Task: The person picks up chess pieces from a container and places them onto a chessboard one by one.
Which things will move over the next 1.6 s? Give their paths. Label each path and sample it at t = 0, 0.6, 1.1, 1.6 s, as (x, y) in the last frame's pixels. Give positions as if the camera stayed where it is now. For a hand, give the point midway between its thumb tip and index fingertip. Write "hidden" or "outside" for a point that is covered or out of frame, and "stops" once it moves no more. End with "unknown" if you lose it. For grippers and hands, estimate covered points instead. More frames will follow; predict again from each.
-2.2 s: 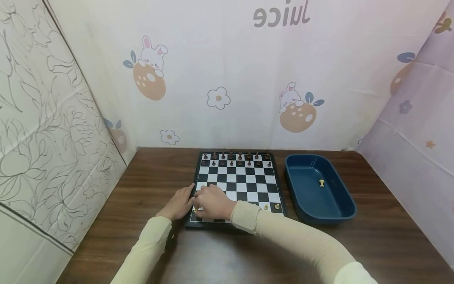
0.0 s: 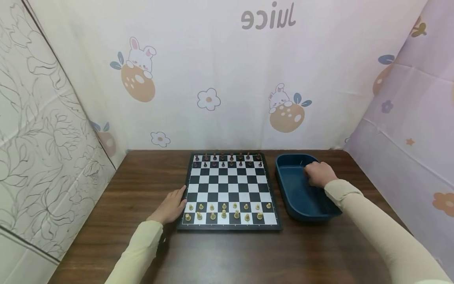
gold chess rook: hidden hidden (308, 181) (296, 176)
right hand: (316, 180) (316, 182) (316, 180) (306, 179)

